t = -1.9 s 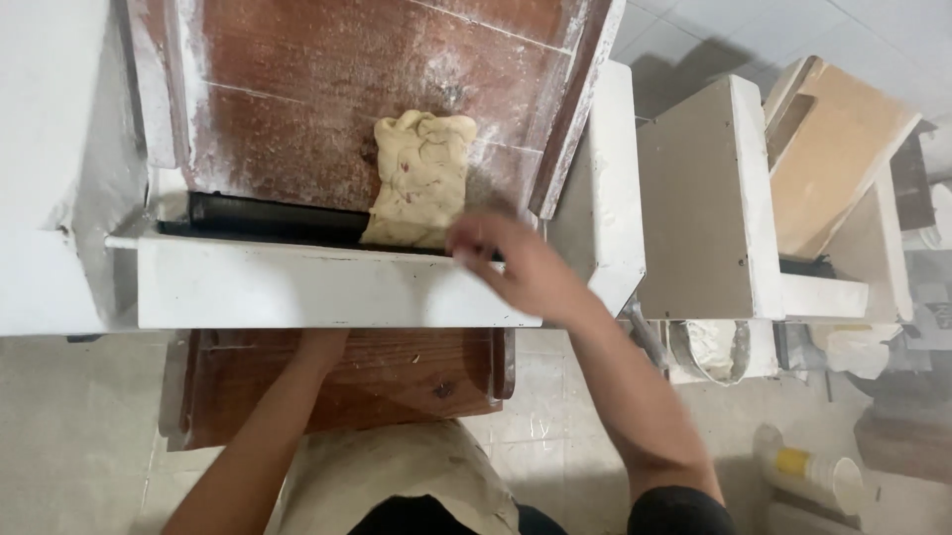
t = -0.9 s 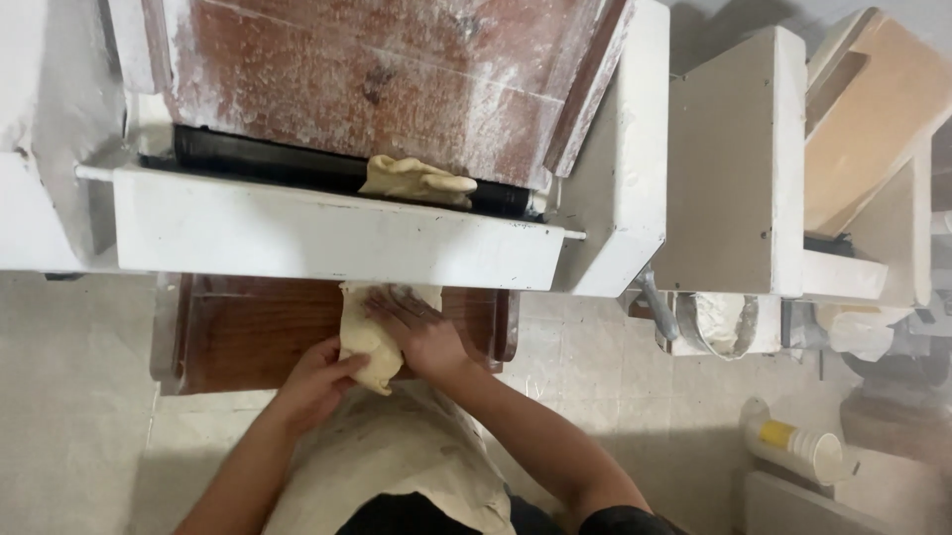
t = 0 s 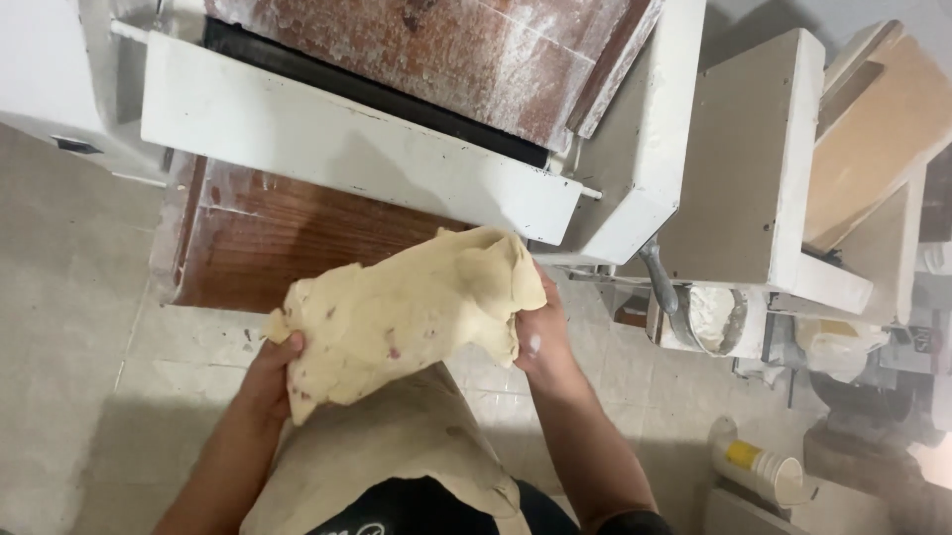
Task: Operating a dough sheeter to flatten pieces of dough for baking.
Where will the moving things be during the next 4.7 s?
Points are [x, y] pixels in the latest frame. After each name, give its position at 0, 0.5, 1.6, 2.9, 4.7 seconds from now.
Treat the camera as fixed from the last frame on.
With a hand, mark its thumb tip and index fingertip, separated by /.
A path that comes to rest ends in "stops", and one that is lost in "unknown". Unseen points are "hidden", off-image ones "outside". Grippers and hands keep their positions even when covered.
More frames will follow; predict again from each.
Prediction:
pale dough with red flecks: [405, 315] [347, 252] [305, 247] [400, 261] [312, 273]
left hand: [310, 322]/[326, 306] [273, 254]/[258, 229] [375, 289]/[375, 278] [385, 251]/[392, 231] unknown
right hand: [471, 309]/[469, 280] [435, 257]/[446, 242] [383, 236]/[377, 207] [441, 226]/[452, 226] [676, 281]/[654, 287]

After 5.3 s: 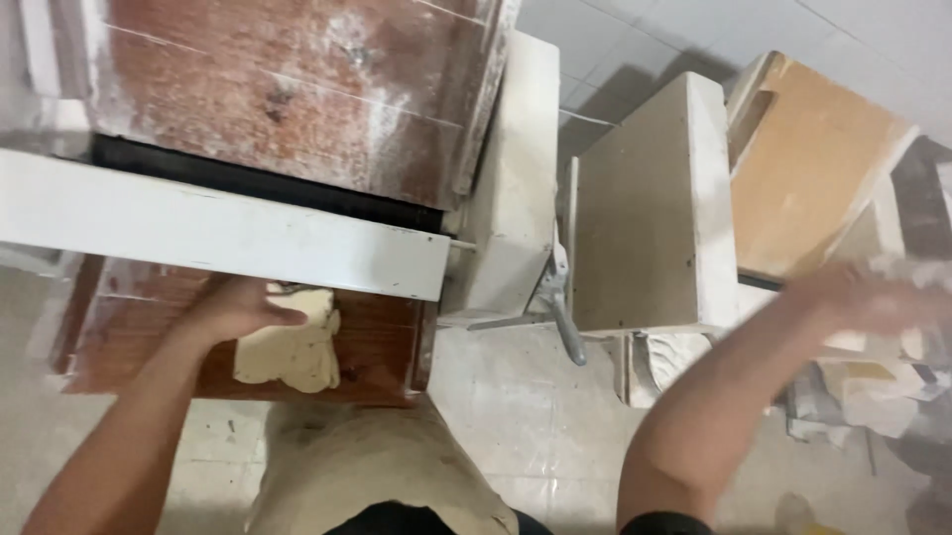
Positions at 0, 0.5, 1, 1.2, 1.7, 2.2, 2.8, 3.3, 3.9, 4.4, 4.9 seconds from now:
pale dough with red flecks: [292, 342] [270, 378] [227, 230] [290, 100] [302, 170] [298, 219] [262, 358] [244, 350] [276, 344] [273, 103] [285, 169]
gray metal sheeter lever: [567, 327] [567, 327] [568, 321] [547, 319] [516, 341] [505, 344] [505, 344] [534, 324] [535, 321] [540, 329] [543, 331]
left hand: [311, 324]/[286, 290] [248, 393]/[248, 347] [177, 220]/[190, 154] [268, 71]/[272, 12] [299, 152]/[318, 107] [282, 304]/[270, 287] [247, 364]/[211, 344] [198, 395]/[234, 348] [239, 367]/[271, 339] [245, 60]/outside [299, 304]/[304, 298]
right hand: [946, 301]/[942, 286] [514, 266]/[542, 226] [579, 332]/[571, 315] [534, 334]/[537, 325] [502, 343]/[524, 332] [289, 323]/[317, 307] [458, 361]/[484, 348] [545, 344]/[537, 316] [535, 351]/[542, 322] [532, 345]/[546, 328] [531, 345]/[545, 335]

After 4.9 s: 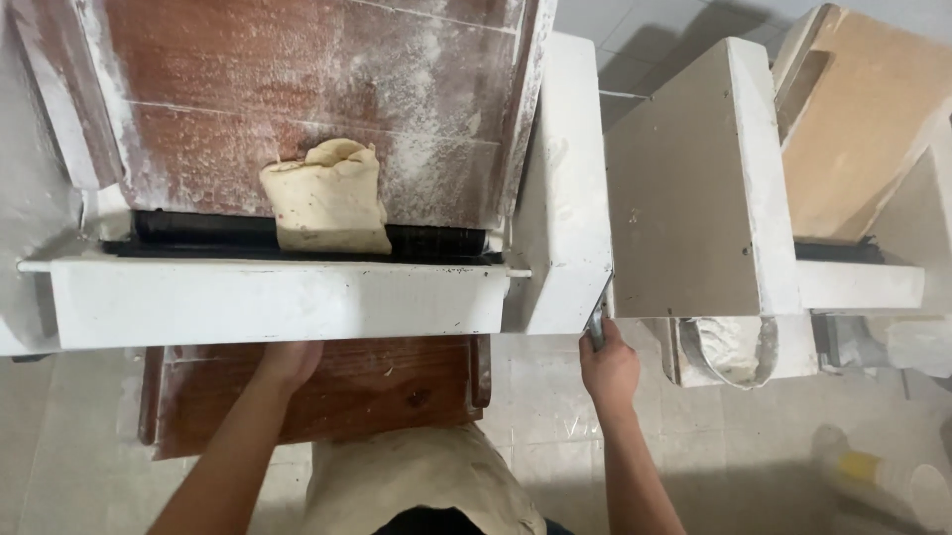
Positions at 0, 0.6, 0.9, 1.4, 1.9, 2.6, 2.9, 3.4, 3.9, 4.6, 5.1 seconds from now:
pale dough with red flecks: [327, 202] [334, 340] [298, 373] [315, 371] [311, 389] [334, 322] [387, 118] [358, 211] [385, 239] [375, 395] [367, 398]
gray metal sheeter lever: [598, 327] [591, 323] [600, 325] [622, 314] [618, 317] [601, 362] [601, 362] [601, 362] [631, 350] [624, 321] [630, 332]
left hand: [365, 339]/[363, 326] [312, 344]/[304, 320] [281, 401]/[273, 381] [304, 389]/[292, 389] [294, 395]/[282, 365] [184, 440]/[251, 399] [229, 422]/[266, 403] [374, 313]/[377, 284] [361, 314]/[368, 293] [366, 427]/[343, 402] [369, 441]/[349, 405]
right hand: [585, 339]/[597, 327] [581, 331]/[591, 322] [597, 337]/[599, 310] [622, 336]/[620, 303] [624, 343]/[623, 306] [370, 303]/[369, 257] [409, 92]/[435, 98] [437, 373]/[434, 327] [616, 366]/[644, 334] [618, 332]/[621, 303] [602, 359]/[613, 331]

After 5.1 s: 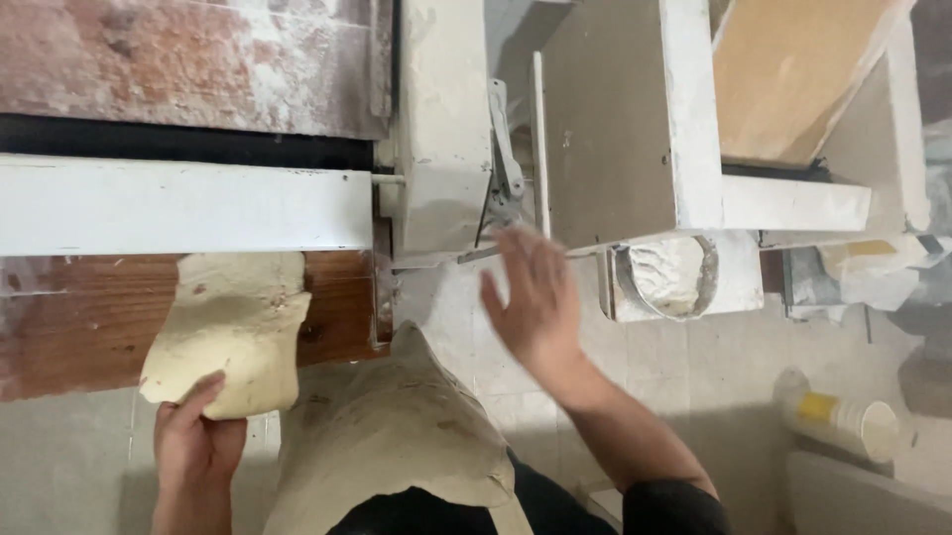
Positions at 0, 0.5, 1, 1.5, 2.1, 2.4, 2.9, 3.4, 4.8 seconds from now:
pale dough with red flecks: [231, 333] [200, 235] [236, 64] [276, 117] [240, 289] [227, 297] [215, 344] [220, 307] [236, 299]
left hand: [223, 377]/[207, 340] [5, 447]/[78, 415] [107, 318]/[149, 305] [249, 246]/[250, 224] [187, 323]/[208, 309] [127, 345]/[153, 325] [17, 342]/[131, 327] outside/[88, 288] [127, 308]/[169, 282]
right hand: [474, 278]/[481, 245] [156, 195]/[125, 115] outside/[247, 4] [170, 337]/[183, 295] [226, 316]/[183, 284] [187, 347]/[153, 327] [252, 300]/[252, 278] [261, 309]/[299, 258] [233, 301]/[245, 280]

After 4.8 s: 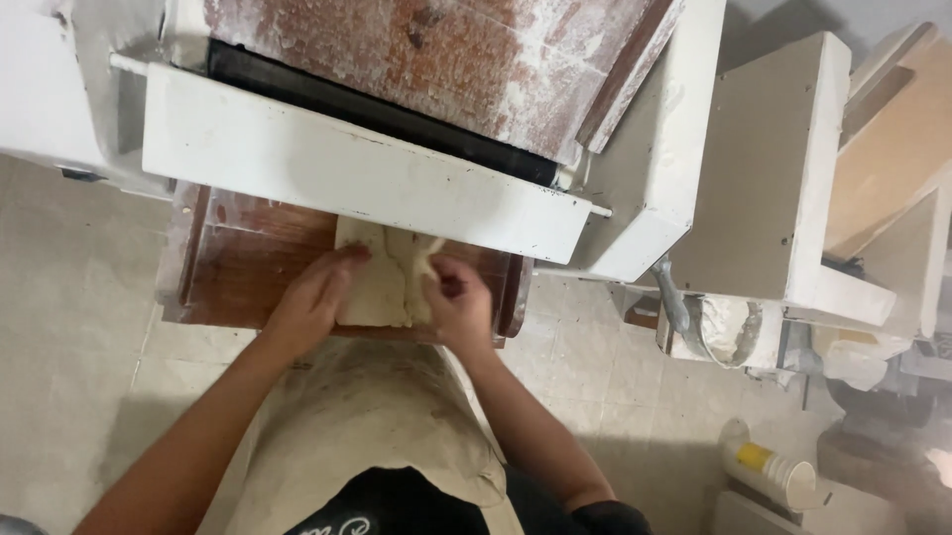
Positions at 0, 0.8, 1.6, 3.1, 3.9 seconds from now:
pale dough with red flecks: [384, 275] [405, 266] [394, 280] [401, 276] [383, 301]
left hand: [342, 274]/[364, 255] [429, 292]/[432, 283] [347, 313]/[330, 286] [409, 279]/[411, 279] [415, 260]/[421, 253]
right hand: [419, 286]/[429, 268] [477, 277]/[469, 276] [444, 299]/[476, 269] [444, 255]/[443, 242] [382, 334]/[363, 297]

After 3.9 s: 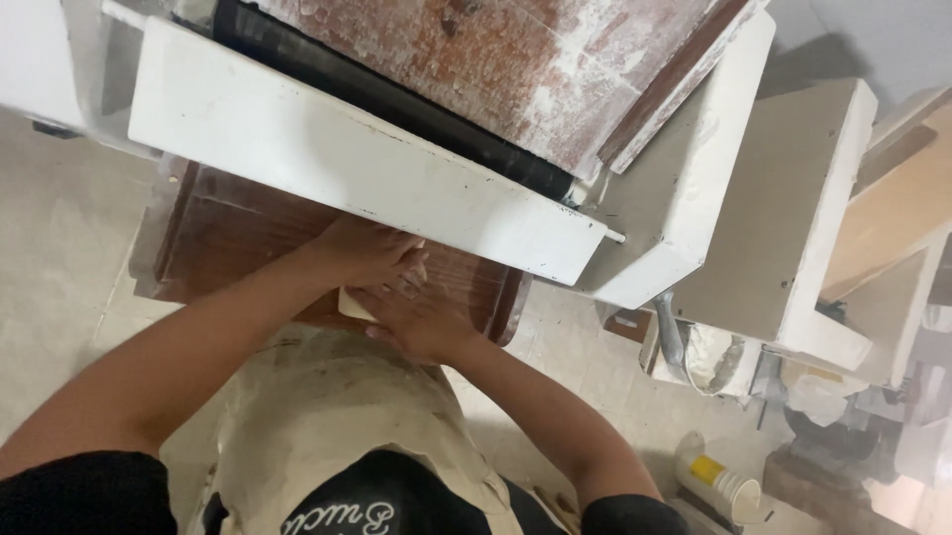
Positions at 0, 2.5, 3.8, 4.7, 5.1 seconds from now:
pale dough with red flecks: [372, 294] [371, 291] [355, 270] [513, 12] [476, 117]
left hand: [411, 258]/[417, 250] [379, 306]/[367, 260] [366, 319]/[370, 239] [357, 303]/[378, 281] [421, 231]/[403, 194]
right hand: [369, 333]/[352, 293] [642, 136]/[616, 98] [550, 321]/[569, 314] outside [489, 125]/[501, 72]

